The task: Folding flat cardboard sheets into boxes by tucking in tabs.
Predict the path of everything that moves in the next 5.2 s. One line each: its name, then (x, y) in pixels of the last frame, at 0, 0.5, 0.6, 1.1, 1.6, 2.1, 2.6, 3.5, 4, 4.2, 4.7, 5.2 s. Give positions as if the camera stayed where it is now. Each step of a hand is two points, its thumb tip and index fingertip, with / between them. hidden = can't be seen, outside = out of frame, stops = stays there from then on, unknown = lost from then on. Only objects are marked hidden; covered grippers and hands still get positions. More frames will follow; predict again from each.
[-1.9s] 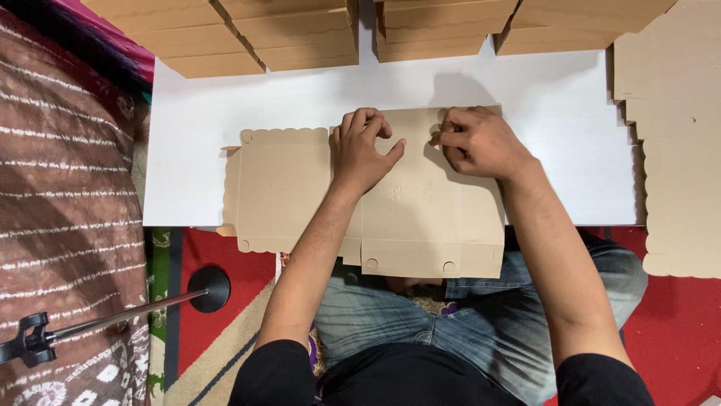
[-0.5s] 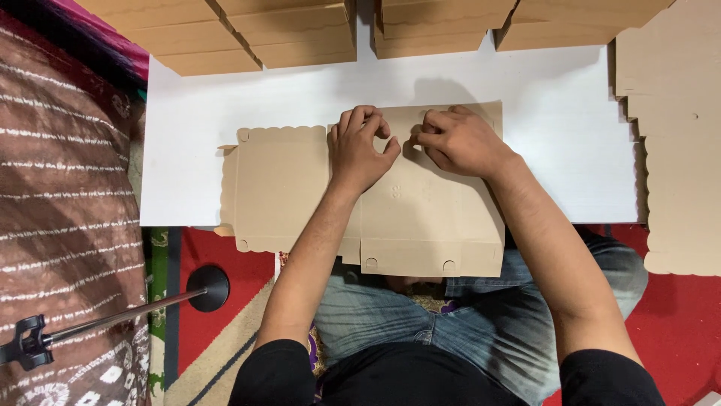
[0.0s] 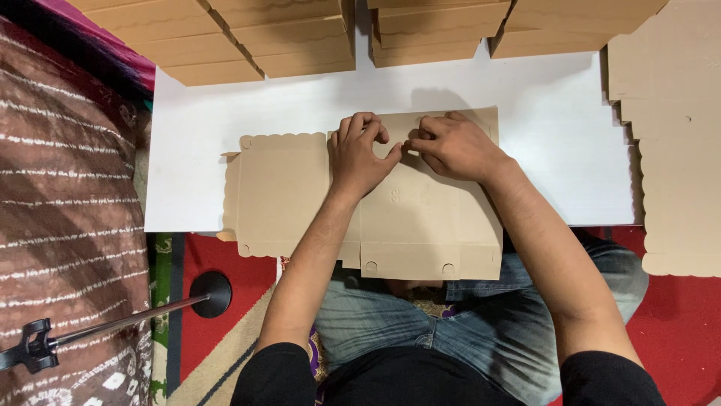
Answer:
left hand: (396, 150)/(383, 145) (388, 151)/(381, 147) (386, 151)/(381, 147) (375, 149)/(379, 145) (363, 152)/(377, 145) (376, 150)/(378, 144) (398, 149)/(381, 143) (401, 148)/(382, 143) (390, 151)/(381, 142) (383, 150)/(382, 142) (367, 154)/(382, 144) (365, 158)/(380, 148)
right hand: (424, 146)/(423, 150) (430, 145)/(427, 148) (435, 144)/(434, 148) (447, 144)/(448, 149) (463, 144)/(462, 150) (470, 142)/(469, 150) (453, 147)/(451, 151) (430, 147)/(420, 149) (432, 145)/(429, 149) (436, 144)/(440, 150) (455, 141)/(456, 149) (467, 144)/(472, 150)

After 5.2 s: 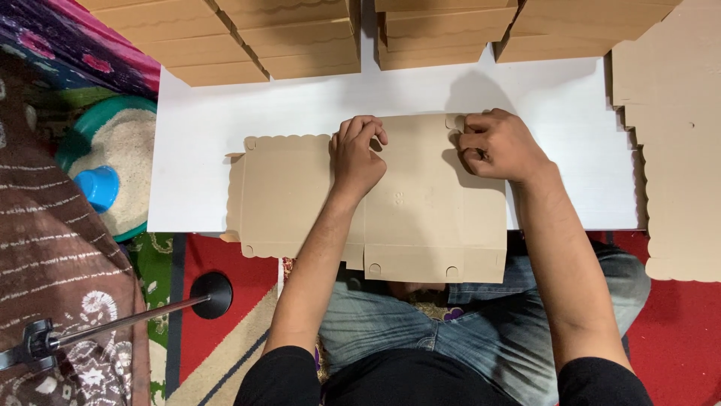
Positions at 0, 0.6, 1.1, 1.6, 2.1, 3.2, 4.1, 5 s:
left hand: (367, 160)/(382, 150) (375, 152)/(380, 148) (395, 151)/(383, 144) stops
right hand: (468, 146)/(473, 153) (465, 150)/(468, 143) (470, 151)/(459, 126) (484, 154)/(462, 116) (484, 151)/(469, 112) (468, 147)/(462, 108) (466, 145)/(462, 101) (473, 143)/(466, 105)

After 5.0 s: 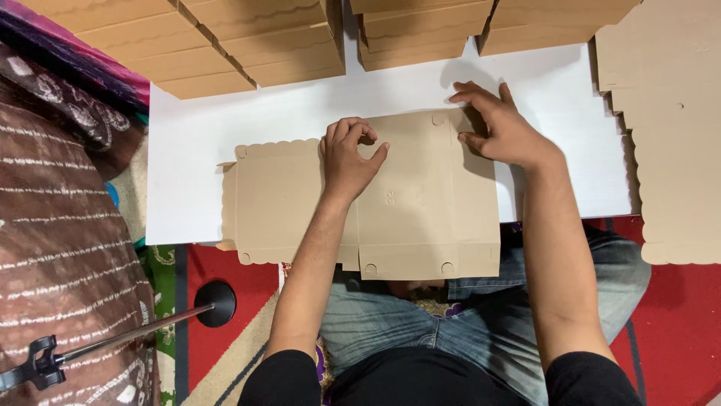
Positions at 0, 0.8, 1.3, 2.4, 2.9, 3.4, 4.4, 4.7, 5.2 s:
right hand: (462, 139)/(452, 102) (460, 134)/(464, 102) (454, 143)/(457, 107) (452, 145)/(448, 109) (461, 148)/(452, 112) (475, 147)/(453, 110) (475, 145)/(458, 103) (490, 142)/(461, 105) (472, 144)/(462, 100)

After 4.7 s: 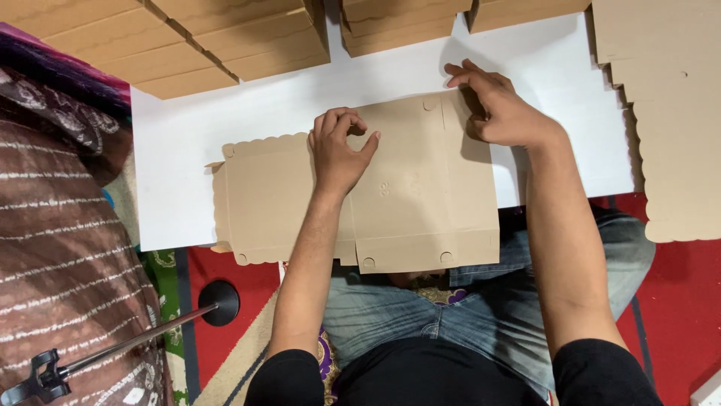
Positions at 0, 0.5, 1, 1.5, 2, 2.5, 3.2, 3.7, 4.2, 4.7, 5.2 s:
right hand: (483, 125)/(451, 89) (464, 128)/(451, 84) (484, 131)/(464, 84) (468, 129)/(465, 70) (478, 121)/(472, 97) (470, 129)/(466, 75) (495, 123)/(469, 73) (474, 126)/(464, 77) (482, 124)/(463, 78) (469, 125)/(464, 77) (440, 132)/(459, 73)

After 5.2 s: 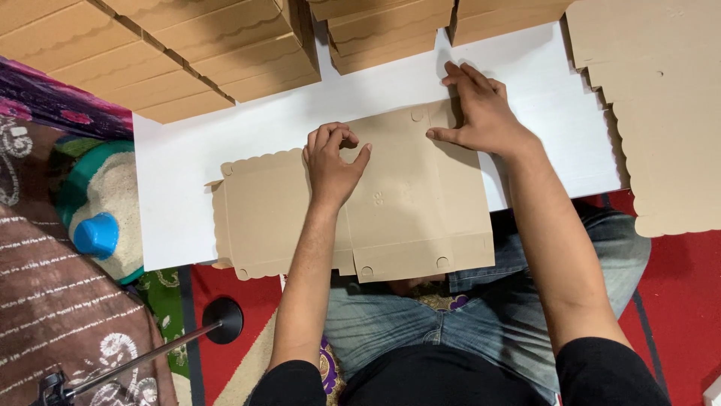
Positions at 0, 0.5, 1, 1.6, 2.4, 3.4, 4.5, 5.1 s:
left hand: (367, 149)/(357, 147) (368, 148)/(358, 147) (368, 149)/(358, 149) (368, 148)/(357, 148) (370, 150)/(357, 151) (376, 154)/(356, 152) (366, 157)/(357, 152) (357, 160)/(356, 154)
right hand: (430, 140)/(446, 83) (453, 136)/(447, 89) (481, 129)/(452, 91) (463, 131)/(452, 91) (415, 137)/(438, 99) (400, 158)/(392, 158) (406, 162)/(398, 160) (425, 147)/(427, 153)

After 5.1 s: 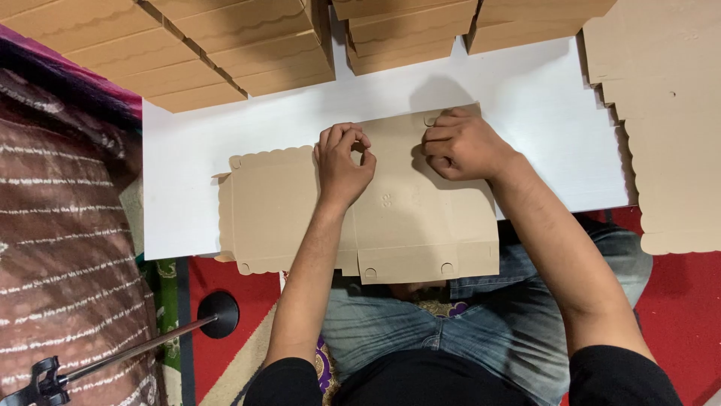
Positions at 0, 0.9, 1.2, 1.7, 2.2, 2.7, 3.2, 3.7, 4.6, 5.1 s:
left hand: (367, 158)/(366, 152) (383, 154)/(368, 150) (385, 154)/(367, 150) (385, 153)/(366, 151) (384, 153)/(367, 151) (376, 156)/(367, 152) (362, 160)/(367, 154) (355, 161)/(365, 153) (350, 162)/(361, 154) (357, 158)/(361, 153)
right hand: (435, 149)/(436, 155) (429, 152)/(428, 156) (422, 160)/(411, 159) (418, 162)/(401, 159) (416, 162)/(399, 158) (419, 161)/(405, 158) (425, 159)/(416, 158) (430, 155)/(429, 159) (448, 146)/(453, 155) (439, 148)/(444, 156)

